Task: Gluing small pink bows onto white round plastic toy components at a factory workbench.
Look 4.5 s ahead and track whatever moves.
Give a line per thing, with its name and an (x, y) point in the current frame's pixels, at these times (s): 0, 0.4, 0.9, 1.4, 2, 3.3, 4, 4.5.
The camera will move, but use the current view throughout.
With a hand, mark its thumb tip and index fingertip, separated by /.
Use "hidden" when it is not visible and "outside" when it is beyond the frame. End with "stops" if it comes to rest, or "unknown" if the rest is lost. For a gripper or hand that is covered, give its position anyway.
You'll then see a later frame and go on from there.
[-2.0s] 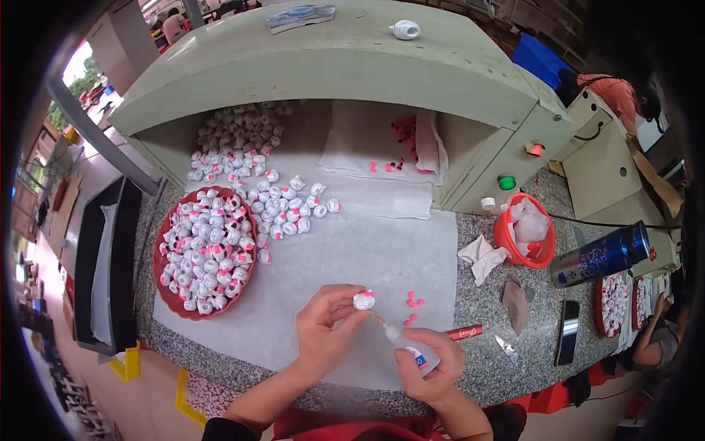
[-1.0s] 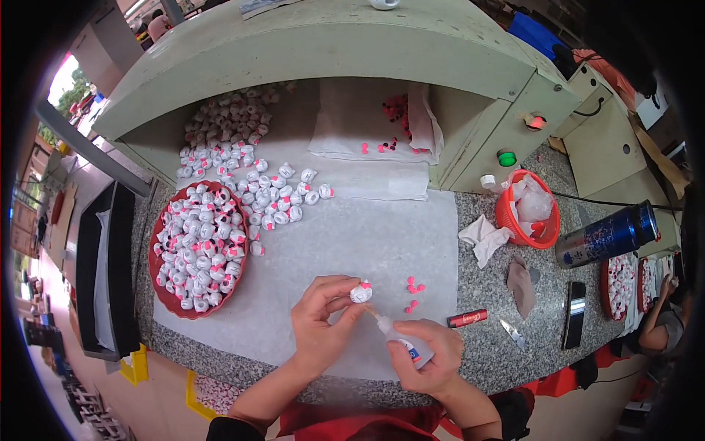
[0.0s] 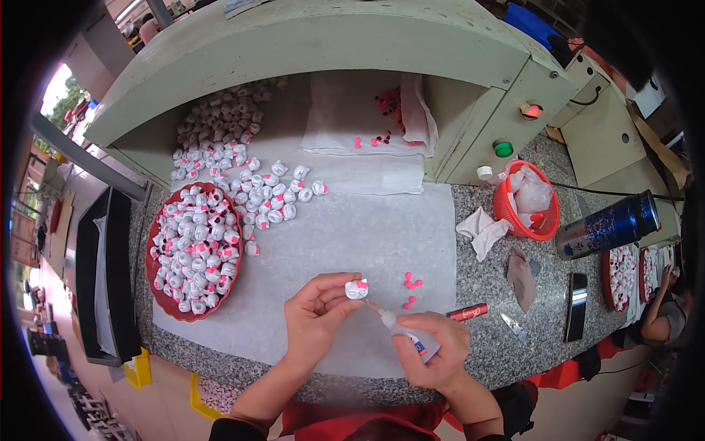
glue bottle: (412, 337) (414, 333) (420, 321) (426, 300) (433, 311) (418, 318) (419, 311) (420, 309)
white round toy part: (357, 289) (354, 289) (357, 287) (349, 282) (373, 296) (375, 304) (373, 298) (378, 311)
small pink bow: (409, 303) (409, 303) hidden hidden (386, 310) (381, 307) (369, 299) hidden
left hand: (356, 302)/(350, 276) (354, 303)/(348, 275) (356, 300)/(352, 274) (349, 296)/(343, 269) (372, 308)/(371, 284) (373, 314)/(376, 296) (370, 310)/(370, 289) (374, 325)/(374, 303)
right hand: (397, 334)/(408, 316) (402, 334)/(408, 317) (409, 323)/(413, 305) (418, 300)/(423, 290) (395, 313)/(397, 303) (383, 314)/(388, 300) (382, 312)/(388, 296) (383, 317)/(386, 304)

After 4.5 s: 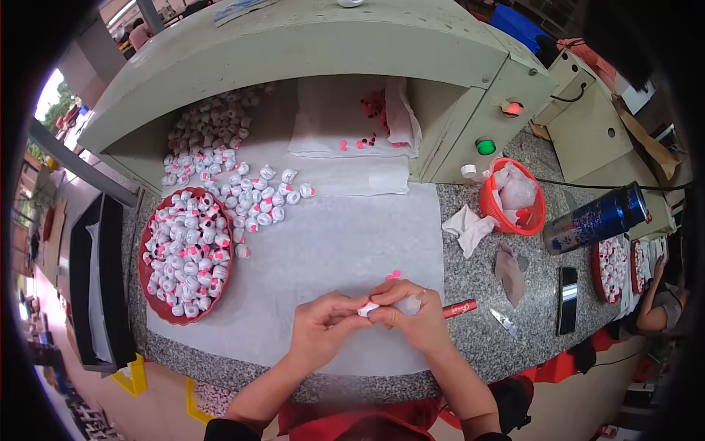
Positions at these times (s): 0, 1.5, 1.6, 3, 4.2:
glue bottle: (409, 305) (405, 284) (402, 285) (395, 286) (395, 286)
red scalloped plate: (187, 256) (187, 256) (186, 257) (179, 398) (217, 405)
heap of white toy parts with pink bows: (188, 252) (188, 252) (183, 256) (174, 398) (212, 403)
left hand: (364, 323)/(363, 301) (197, 252)/(176, 239) (172, 272)/(149, 265) outside/(184, 420) (244, 435)/(230, 422)
right hand: (373, 314)/(375, 301) (385, 292)/(395, 274) (384, 290)/(394, 271) (225, 383)/(218, 372) (235, 395)/(231, 387)

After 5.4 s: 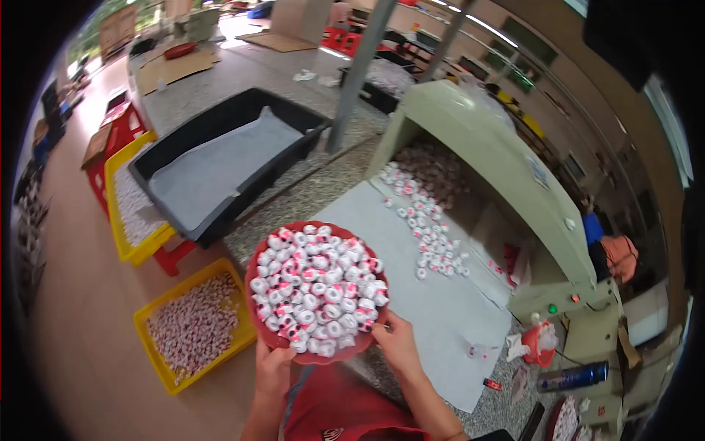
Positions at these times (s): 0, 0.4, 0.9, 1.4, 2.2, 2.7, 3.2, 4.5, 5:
red scalloped plate: (317, 292) (315, 271) (331, 255) (331, 255) (333, 253) (329, 256) (343, 236) (307, 118) (329, 251)
heap of white toy parts with pink bows: (318, 289) (313, 269) (336, 250) (336, 247) (339, 245) (337, 248) (352, 228) (216, 157) (216, 157)
left hand: (290, 352)/(274, 311) (279, 319)/(271, 285) (297, 297)/(278, 265) (300, 290)/(276, 266) (301, 292)/(278, 268) (299, 294)/(277, 268) (297, 281)/(284, 245) (308, 192)/(323, 172) (283, 250)/(277, 251)
right hand: (371, 324)/(366, 310) (372, 300)/(367, 298) (393, 264)/(381, 265) (390, 268)/(379, 258) (393, 267)/(380, 254) (386, 270)/(374, 257) (412, 244)/(400, 239) (318, 74)/(317, 45) (443, 355)/(448, 343)

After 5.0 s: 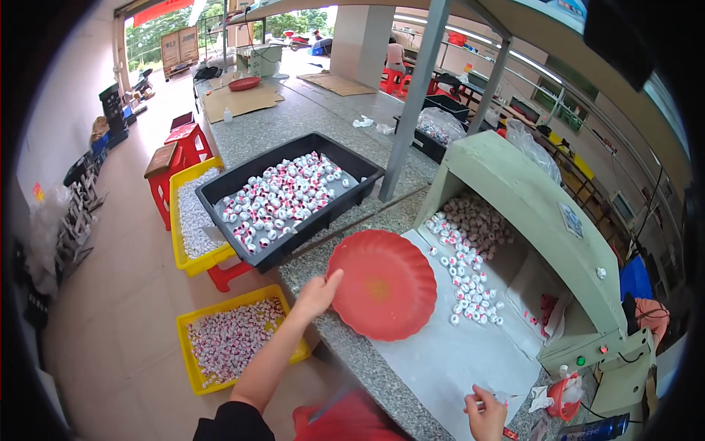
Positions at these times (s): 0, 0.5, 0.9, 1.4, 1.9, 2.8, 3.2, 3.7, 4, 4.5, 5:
glue bottle: (499, 399) (499, 399) (499, 399) (499, 390) (537, 391) (525, 405) stops
white round toy part: hidden (506, 303) (505, 332) (502, 374) (506, 372) stops
left hand: (341, 277)/(335, 279) (484, 313)/(489, 306) (489, 300)/(497, 293) (492, 372)/(497, 361) (498, 375)/(502, 363) (496, 381)/(507, 367) (495, 381)/(507, 367) (494, 380)/(507, 368) (494, 381)/(506, 368) (492, 383)/(500, 369) (492, 383)/(500, 368)
right hand: (471, 390)/(478, 380) outside outside/(504, 433) (484, 394)/(499, 385) (521, 395)/(528, 388) (508, 410)/(519, 400) (508, 409)/(519, 400) (507, 410)/(518, 400) (510, 409)/(521, 399) stops

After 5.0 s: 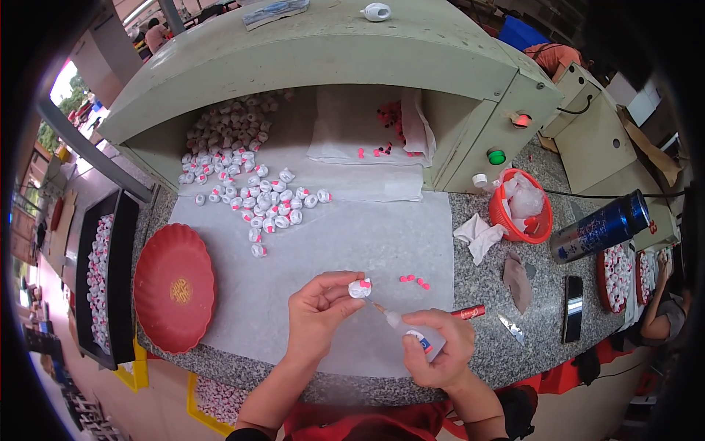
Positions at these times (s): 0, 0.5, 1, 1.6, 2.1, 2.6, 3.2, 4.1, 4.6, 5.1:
glue bottle: (418, 336) (442, 268) (430, 281) (423, 301) (420, 310) (419, 309) (418, 308) (431, 289) (436, 283) (422, 331)
white round toy part: (360, 288) (361, 284) (363, 284) (376, 294) (377, 297) (376, 296) (375, 296) (225, 286) (160, 275) (160, 275)
white round toy part: (324, 196) (324, 196) (324, 196) (324, 196) (324, 196) (324, 196) (324, 196) (324, 196) (339, 206) (368, 279)
small pink bow: (422, 283) (422, 283) (410, 269) (387, 302) (385, 299) (380, 297) (375, 295) hidden hidden hidden
left hand: (360, 303)/(353, 275) (359, 296)/(356, 272) (363, 298)/(358, 272) (371, 306)/(377, 283) (374, 306)/(377, 285) unknown
right hand: (407, 334)/(413, 315) (431, 273)/(433, 260) (416, 280)/(418, 274) (391, 304)/(396, 298) (389, 304)/(393, 295) unknown

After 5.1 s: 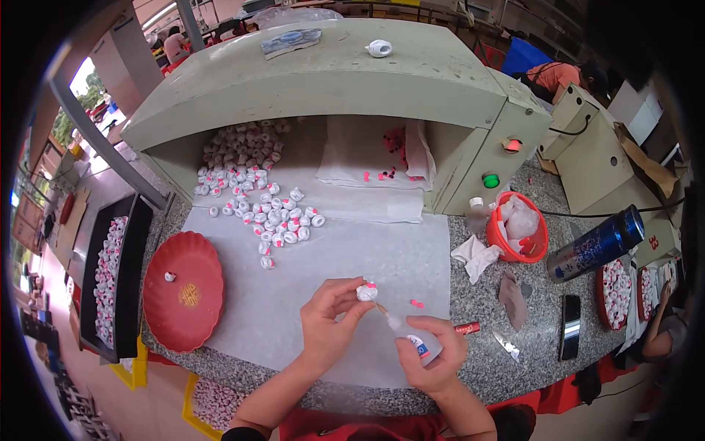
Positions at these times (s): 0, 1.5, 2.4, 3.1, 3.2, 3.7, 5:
glue bottle: (414, 341) (417, 341) (435, 323) (433, 301) (429, 314) (424, 316) (422, 320)
white round toy part: (367, 292) (370, 293) (369, 292) (372, 292) (376, 296) (392, 307) (393, 305)
small pink bow: (416, 303) (416, 303) (416, 303) (415, 293) (397, 307) (389, 314) (389, 312)
left hand: (366, 304)/(360, 279) (363, 308)/(361, 281) (363, 308)/(362, 280) (367, 306)/(364, 280) (370, 309)/(368, 285) (377, 318)/(386, 297) (378, 320)/(385, 299)
right hand: (400, 340)/(411, 322) (402, 337)/(412, 321) (424, 322)/(430, 306) (416, 304)/(423, 296) (403, 312)/(409, 304) (396, 314)/(407, 310) (394, 318)/(397, 309)

